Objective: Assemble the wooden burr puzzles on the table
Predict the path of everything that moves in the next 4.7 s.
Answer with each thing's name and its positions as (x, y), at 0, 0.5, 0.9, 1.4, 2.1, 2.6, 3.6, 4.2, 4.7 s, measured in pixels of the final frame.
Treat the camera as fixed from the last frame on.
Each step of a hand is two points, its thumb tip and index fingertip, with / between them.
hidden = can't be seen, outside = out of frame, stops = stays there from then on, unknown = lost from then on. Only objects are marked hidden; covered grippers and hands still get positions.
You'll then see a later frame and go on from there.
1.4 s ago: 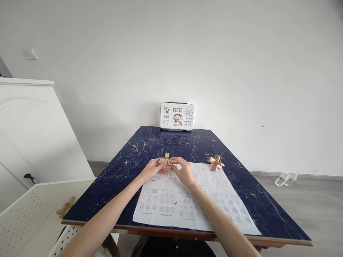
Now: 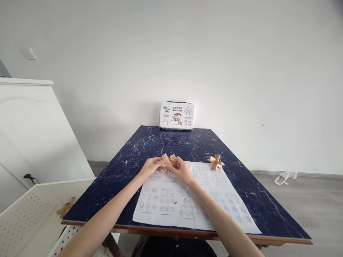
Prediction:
small light wooden burr puzzle: (168, 161) (161, 157) (160, 155) (168, 162) (166, 161) (165, 161) (166, 165) stops
left hand: (167, 160)/(168, 162) (159, 152)/(163, 156) (161, 153)/(160, 160) (166, 158)/(169, 157) (164, 158)/(166, 156) (170, 166)/(169, 157) (172, 174)/(171, 160) stops
right hand: (167, 165)/(171, 164) (176, 159)/(175, 161) (173, 165)/(172, 166) (174, 159)/(170, 160) (171, 162)/(169, 163) (171, 162)/(170, 159) (168, 166)/(166, 161) (172, 161)/(172, 164) (172, 161)/(174, 168)

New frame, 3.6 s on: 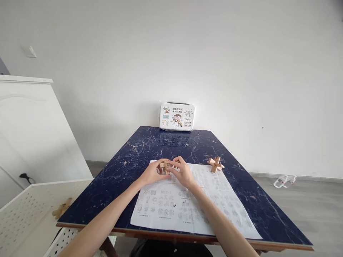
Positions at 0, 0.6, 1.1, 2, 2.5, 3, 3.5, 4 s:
small light wooden burr puzzle: (166, 166) (166, 167) (165, 169) (202, 158) (204, 161) stops
left hand: (171, 176)/(171, 161) (170, 175)/(171, 160) (170, 176)/(171, 161) (167, 168)/(166, 161) (168, 168)/(167, 163) (167, 170)/(168, 171) stops
right hand: (168, 168)/(166, 163) (171, 163)/(171, 166) (171, 163)/(174, 170) (199, 154)/(198, 161) (185, 155)/(186, 159) (169, 168)/(169, 172) stops

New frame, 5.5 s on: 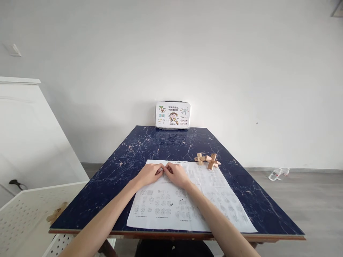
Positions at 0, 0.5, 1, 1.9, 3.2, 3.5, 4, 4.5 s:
larger brown wooden burr puzzle: (212, 161) (212, 161) (212, 161) (212, 161) (212, 159) (218, 157) (199, 169) (176, 166)
left hand: (163, 171)/(164, 172) (162, 171)/(164, 171) (163, 171)/(164, 171) (163, 171)/(164, 171) (164, 171)/(164, 173) (164, 171)/(165, 172) (167, 172)/(167, 170) (184, 174)/(179, 152)
right hand: (165, 168)/(165, 172) (165, 169)/(165, 173) (164, 169)/(165, 173) (164, 168)/(165, 173) (213, 155)/(211, 160) (222, 154)/(222, 162) (203, 162)/(207, 171) (181, 160)/(185, 168)

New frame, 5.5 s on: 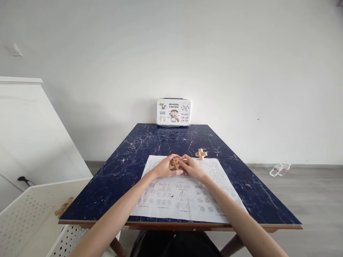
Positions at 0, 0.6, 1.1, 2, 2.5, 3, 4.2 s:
left hand: (182, 172)/(182, 159) (180, 159)/(184, 157) (179, 157)/(183, 154) (178, 157)/(183, 153) (182, 172)/(181, 152) stops

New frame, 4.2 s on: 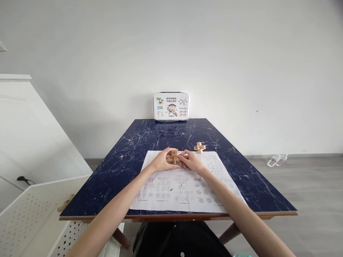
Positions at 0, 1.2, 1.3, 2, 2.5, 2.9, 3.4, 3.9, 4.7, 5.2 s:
left hand: (180, 167)/(179, 152) (179, 164)/(180, 160) (178, 163)/(180, 159) (173, 155)/(176, 148) (171, 157)/(176, 154) (170, 156)/(172, 155) (173, 155)/(172, 156) (171, 148)/(170, 152) stops
right hand: (177, 155)/(182, 158) (178, 161)/(178, 156) (180, 160)/(180, 155) (178, 155)/(178, 152) (178, 163)/(172, 157) (175, 162)/(172, 159) (175, 164)/(173, 160) (179, 163)/(174, 156) (173, 159)/(172, 162) (174, 161)/(172, 163)

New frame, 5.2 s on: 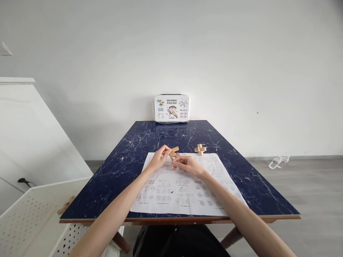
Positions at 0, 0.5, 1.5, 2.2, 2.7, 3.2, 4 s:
larger brown wooden burr puzzle: (174, 153) (172, 152) (168, 158) (177, 157) (178, 157) (173, 161) (150, 156)
left hand: (171, 150)/(170, 154) (168, 148)/(168, 153) (160, 145)/(161, 149) (170, 155)/(165, 163) (170, 155)/(170, 154) (178, 166)/(179, 155) (162, 154)/(158, 153)
right hand: (174, 163)/(172, 165) (172, 161)/(170, 164) (170, 166)/(168, 168) (185, 153)/(185, 152) (183, 156)/(183, 157) (178, 159)/(175, 159) (179, 160)/(176, 158)

